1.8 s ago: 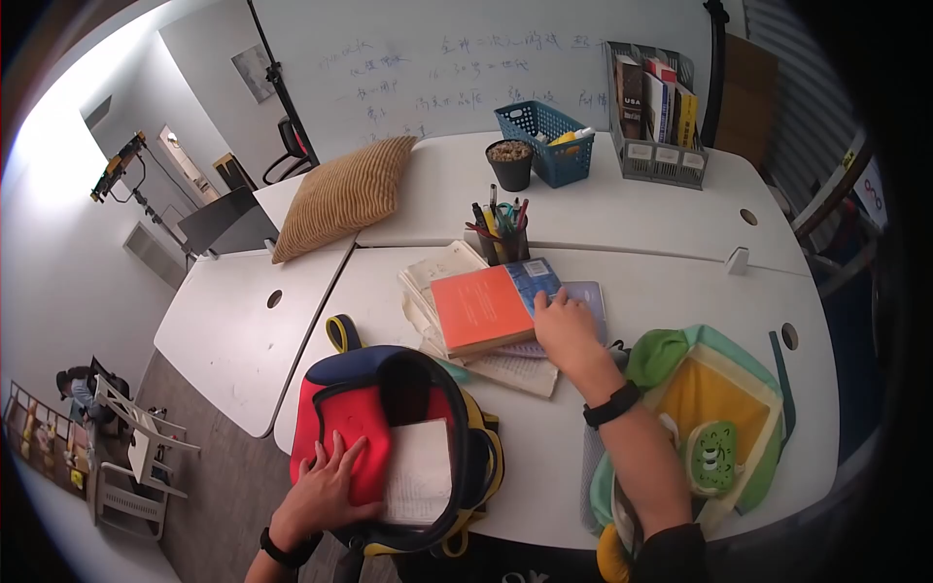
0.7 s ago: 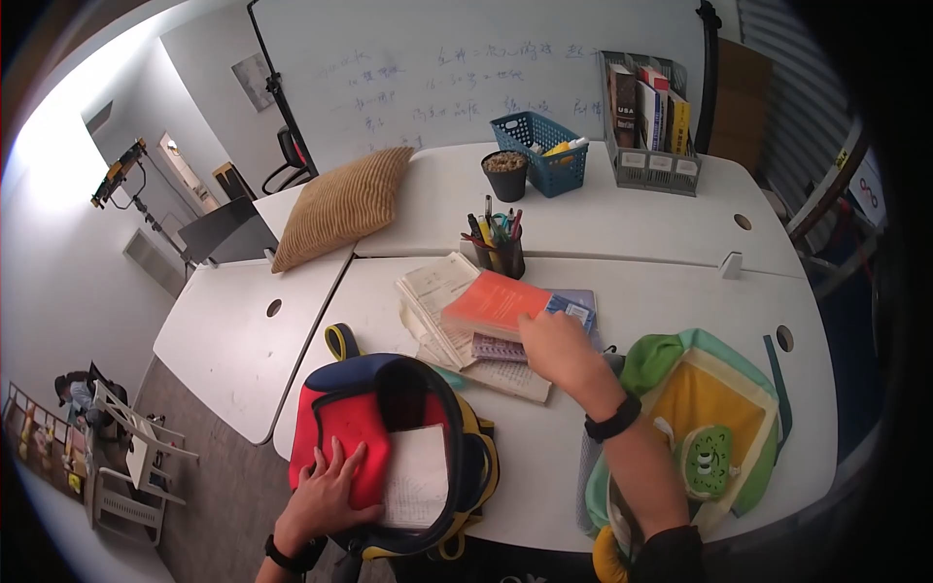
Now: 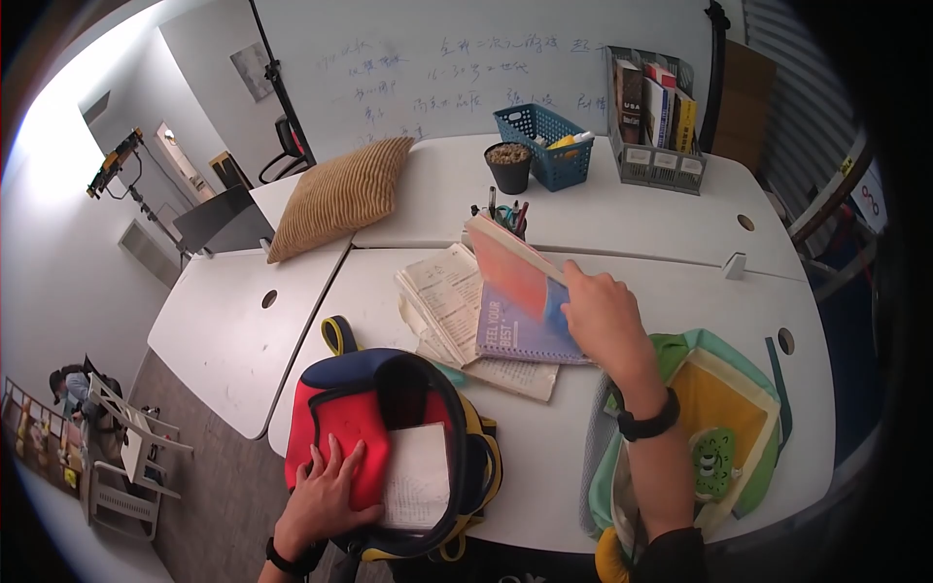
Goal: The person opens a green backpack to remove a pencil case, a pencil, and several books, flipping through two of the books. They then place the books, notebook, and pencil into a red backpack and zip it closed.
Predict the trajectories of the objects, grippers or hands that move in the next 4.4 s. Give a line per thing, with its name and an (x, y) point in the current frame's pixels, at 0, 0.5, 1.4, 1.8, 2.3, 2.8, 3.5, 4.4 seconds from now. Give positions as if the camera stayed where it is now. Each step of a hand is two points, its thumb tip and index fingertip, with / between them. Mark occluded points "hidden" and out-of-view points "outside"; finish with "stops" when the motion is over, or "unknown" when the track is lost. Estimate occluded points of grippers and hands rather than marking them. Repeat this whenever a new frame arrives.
orange and blue book: (522, 275) (460, 370) (403, 476) hidden hidden hidden hidden hidden
red backpack: (391, 452) (382, 464) (366, 470) (387, 473) (405, 476) (408, 477) (411, 477) (425, 478)
left hand: (380, 513)/(357, 443) (375, 491)/(315, 422) (241, 440)/(263, 427) (298, 477)/(298, 466) (316, 477)/(302, 453) (321, 480)/(308, 460) (323, 477)/(310, 458) (329, 469)/(318, 453)
right hand: (565, 303)/(574, 284) (530, 369)/(524, 326) (425, 423)/(410, 408) (439, 463)/(414, 447) (457, 456)/(437, 417) (458, 444)/(439, 417) (457, 443)/(432, 440) (465, 437)/(440, 432)

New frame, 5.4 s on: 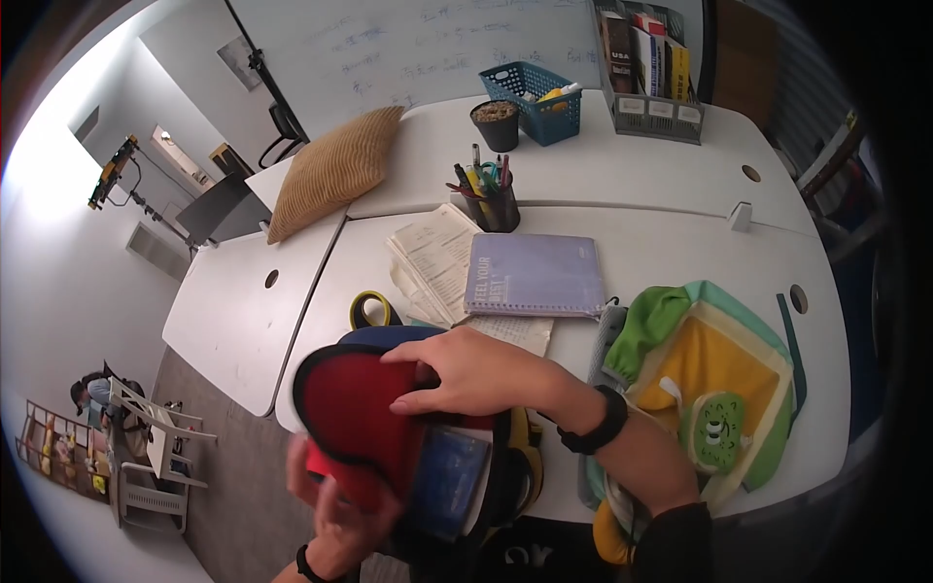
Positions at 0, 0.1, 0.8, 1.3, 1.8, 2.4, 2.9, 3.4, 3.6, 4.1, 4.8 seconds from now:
purple spiral notebook: (534, 275) (534, 275) (529, 264) (513, 260) (517, 263) (519, 189) (427, 336) (420, 445) (454, 457) (450, 422) (408, 439)
red backpack: (411, 442) (421, 439) (416, 440) (417, 440) (418, 441) (417, 442) (413, 488) (372, 352) (379, 381) (382, 427) (392, 426)
left hand: (380, 480)/(334, 465) (327, 463)/(313, 418) (414, 504)/(399, 437) (411, 500)/(399, 436) (407, 501)/(398, 435) (410, 501)/(400, 435) (404, 496)/(398, 446) (381, 484)/(386, 460) (342, 464)/(340, 440) (315, 457)/(312, 436) (342, 466)/(340, 445)
right hand: (401, 409)/(395, 360) (402, 394)/(397, 351) (547, 285)/(545, 271) (528, 276)/(550, 274) (538, 276)/(547, 274) (563, 187)/(576, 185) (477, 302)/(485, 290) (403, 411)/(423, 390) (423, 429)/(441, 405) (435, 373)/(460, 362) (418, 417)/(410, 369)

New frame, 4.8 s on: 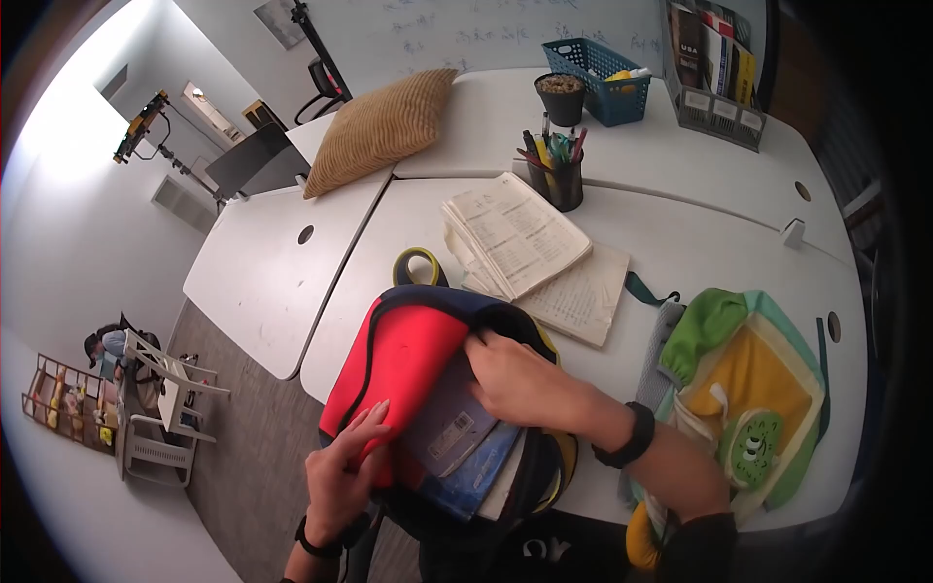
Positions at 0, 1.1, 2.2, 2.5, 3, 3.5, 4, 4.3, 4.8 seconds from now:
thin white booklet: (574, 296) (550, 300) (559, 270) (550, 256) (561, 218) (534, 420) (430, 429) (432, 452) (447, 463)
right hand: (468, 399)/(463, 345) (570, 289)/(598, 259) (577, 297)/(578, 261) (631, 276)/(617, 274) (653, 251)/(633, 226) (588, 388)/(577, 350) (442, 401)/(458, 362) (468, 449)/(450, 406) (569, 243)/(558, 242)

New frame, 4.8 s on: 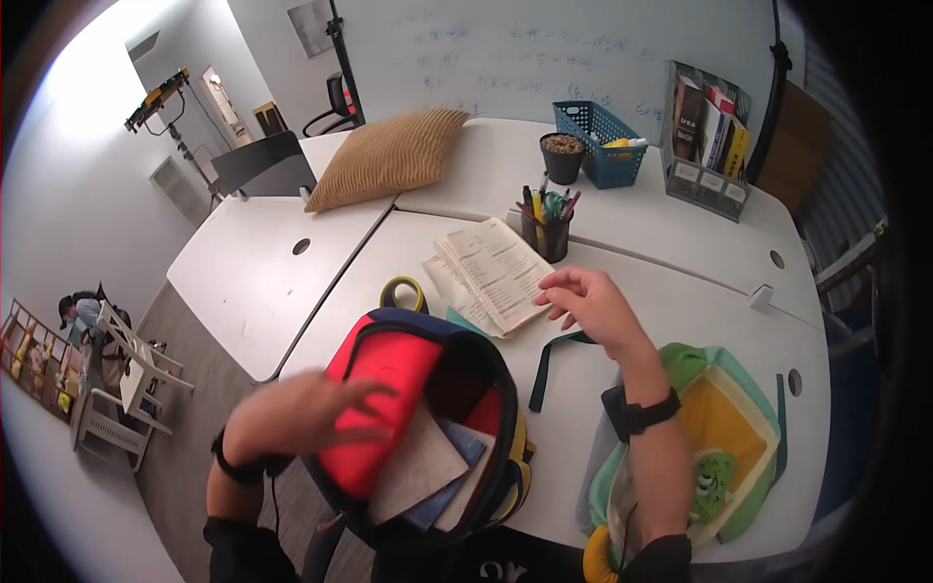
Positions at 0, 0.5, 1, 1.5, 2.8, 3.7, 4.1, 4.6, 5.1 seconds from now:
worn coverless book: (493, 275) (503, 264) (485, 259) (498, 237) (454, 212) (398, 458) (420, 424) (417, 409) (493, 394)
red backpack: (420, 427) (420, 427) (420, 427) (420, 427) (420, 427) (420, 427) (420, 427) (420, 427) (401, 430)
left hand: (382, 438)/(387, 399) (504, 331)/(504, 320) (502, 335)/(499, 329) (500, 324)/(497, 315) (398, 270)/(411, 242) (364, 470)/(377, 437) (390, 459)/(397, 424) (398, 448)/(402, 404) (434, 481)/(431, 437)
right hand: (551, 291)/(542, 289) (508, 345)/(523, 316) (514, 320)/(520, 317) (612, 232)/(597, 243) (529, 439)/(578, 360) outside/(442, 529) (477, 502)/(532, 438) (430, 496)/(469, 401) (605, 447)/(609, 416)

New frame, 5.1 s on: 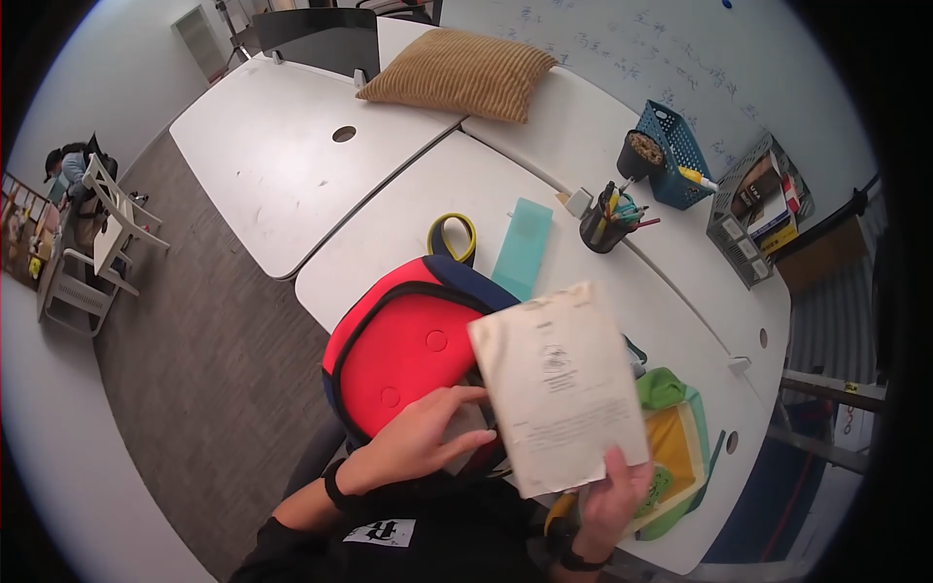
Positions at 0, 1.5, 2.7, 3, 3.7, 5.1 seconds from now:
worn coverless book: (558, 389) (437, 417) (511, 432) (511, 432) (511, 432) hidden
red backpack: (420, 364) (435, 367) (493, 362) (489, 366) (480, 367) (537, 347)
translucent teal pencil case: (522, 249) (522, 249) (522, 249) (522, 249) (563, 245) (743, 220)
left hand: (487, 448)/(484, 402) (372, 358)/(338, 323) (463, 385)/(430, 316) (442, 382)/(417, 320) (404, 346)/(392, 311) (706, 260)/(693, 220)
right hand: (614, 450)/(620, 425) (454, 430)/(484, 382) (612, 387)/(623, 352) (575, 307)/(596, 280) (555, 297)/(588, 274) (709, 314)/(707, 291)

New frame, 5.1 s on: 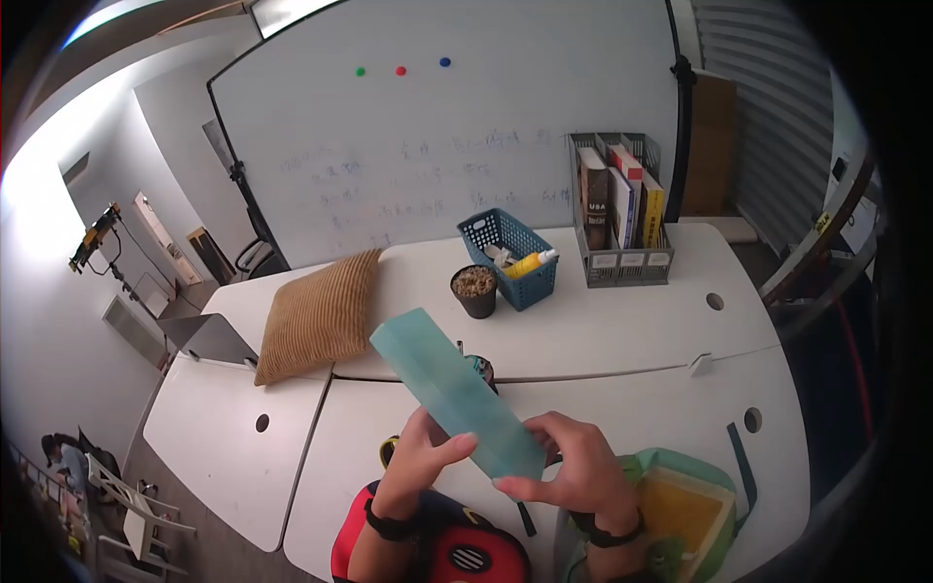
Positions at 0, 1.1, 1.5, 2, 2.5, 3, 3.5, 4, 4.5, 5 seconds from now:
translucent teal pencil case: (458, 396) (472, 417) (471, 408) (477, 451) (362, 383) (367, 386) stops
black mesh pen holder with pens: (480, 372) (480, 372) (480, 372) (480, 372) (480, 372) (473, 386) (471, 387) (484, 407) (491, 421) (508, 412)
left hand: (474, 438)/(471, 386) (470, 459)/(464, 383) (465, 443)/(443, 387) (447, 462)/(444, 406) (352, 398)/(324, 354) (354, 399)/(338, 360) (361, 400)/(345, 360) stops
right hand: (500, 485)/(525, 436) (470, 477)/(482, 418) (485, 445)/(495, 405) (530, 446)/(505, 440) (490, 431)/(488, 408) (479, 423)/(474, 393) (478, 417)/(479, 393) (507, 413)/(504, 402) (537, 384)/(527, 373) (466, 429)/(468, 414)

